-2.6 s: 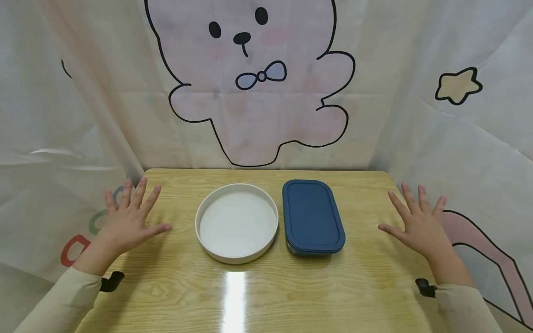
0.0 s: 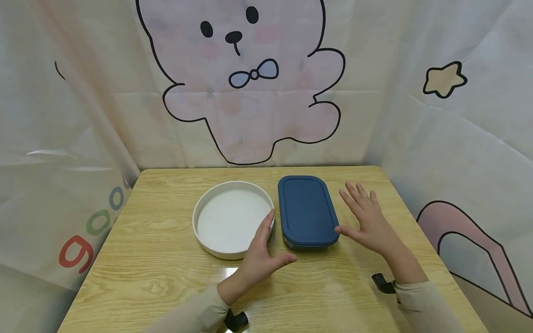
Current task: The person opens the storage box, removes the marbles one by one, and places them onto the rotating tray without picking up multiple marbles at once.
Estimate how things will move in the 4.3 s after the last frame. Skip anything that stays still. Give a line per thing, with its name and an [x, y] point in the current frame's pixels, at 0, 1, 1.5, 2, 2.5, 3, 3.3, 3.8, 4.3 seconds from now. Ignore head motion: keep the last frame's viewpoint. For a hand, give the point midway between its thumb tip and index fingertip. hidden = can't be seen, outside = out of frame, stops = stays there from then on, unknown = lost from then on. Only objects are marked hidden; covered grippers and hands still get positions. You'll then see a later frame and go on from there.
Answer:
left hand: [288, 233] [294, 233] [293, 231] [296, 228] stops
right hand: [343, 212] [320, 228] [313, 237] [311, 241] [311, 241] [310, 241] [310, 241] [311, 241] [314, 234]

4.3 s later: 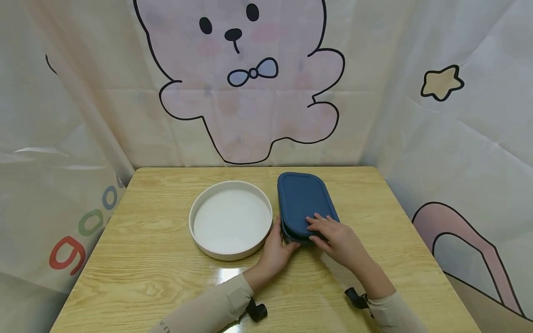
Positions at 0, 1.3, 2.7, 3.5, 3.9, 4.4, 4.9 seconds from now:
blue storage box lid: [307, 204] [325, 183] [362, 183] [371, 197] [370, 202] [363, 208] [359, 212]
right hand: [313, 235] [347, 205] [405, 191] [410, 206] [409, 215] [400, 223] [393, 232]

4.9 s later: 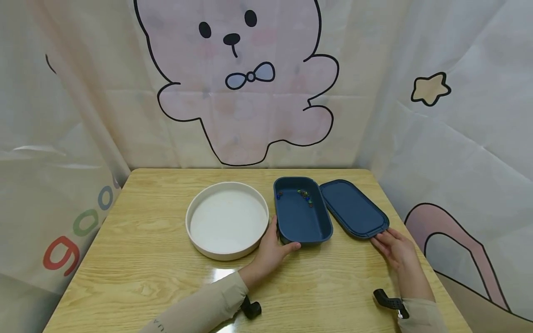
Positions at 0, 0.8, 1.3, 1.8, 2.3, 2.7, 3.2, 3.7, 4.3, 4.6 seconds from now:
left hand: [291, 228] [290, 228] [294, 226] [295, 214] [268, 205] [242, 205] [213, 209] [196, 215] [191, 221] [190, 224]
right hand: [386, 232] [391, 228] [390, 204] [381, 192] [358, 177] [334, 171] [311, 167] [295, 166] [285, 178] [284, 185]

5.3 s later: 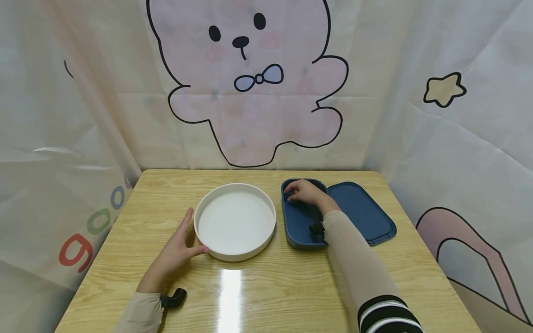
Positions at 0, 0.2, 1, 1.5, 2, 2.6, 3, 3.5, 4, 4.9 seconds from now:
blue marble: hidden hidden [286, 190] [287, 183] [280, 176] [252, 175] [237, 179] [220, 185] [206, 191] [208, 200]
right hand: [289, 197] [288, 198] [288, 193] [290, 185] [282, 179] [263, 176] [249, 176] [236, 181] [229, 187] [227, 196]

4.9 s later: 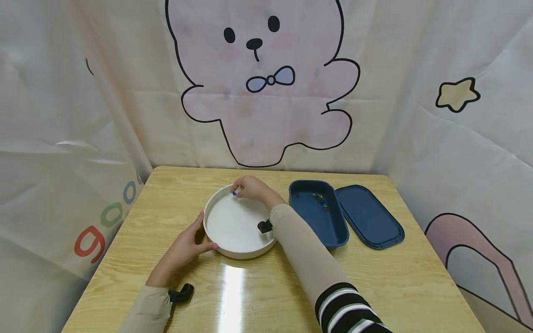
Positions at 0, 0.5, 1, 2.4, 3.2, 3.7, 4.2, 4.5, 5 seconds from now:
blue marble: [234, 193] [249, 210] stops
amber marble: hidden hidden hidden hidden [299, 197] [298, 197] [296, 192] [296, 186] [293, 180]
right hand: [236, 195] [238, 197] [248, 183] [302, 188] [301, 197] [301, 198] [300, 192] [300, 186] [296, 182]

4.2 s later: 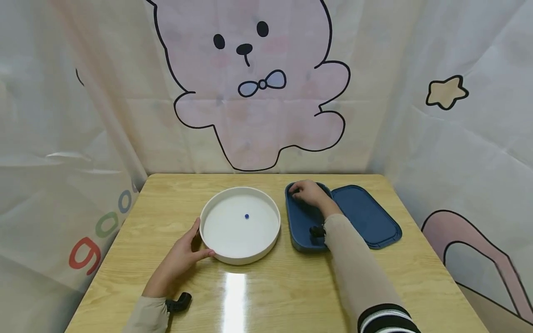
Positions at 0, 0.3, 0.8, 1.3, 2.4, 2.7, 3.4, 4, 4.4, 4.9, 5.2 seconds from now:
amber marble: [291, 194] [291, 189] [288, 182] [279, 179] [249, 178] [245, 183] [231, 197] [233, 203] stops
right hand: [295, 194] [295, 188] [291, 184] [282, 180] [252, 179] [247, 183] [234, 198] [236, 205] [236, 201] [242, 188] [255, 183]

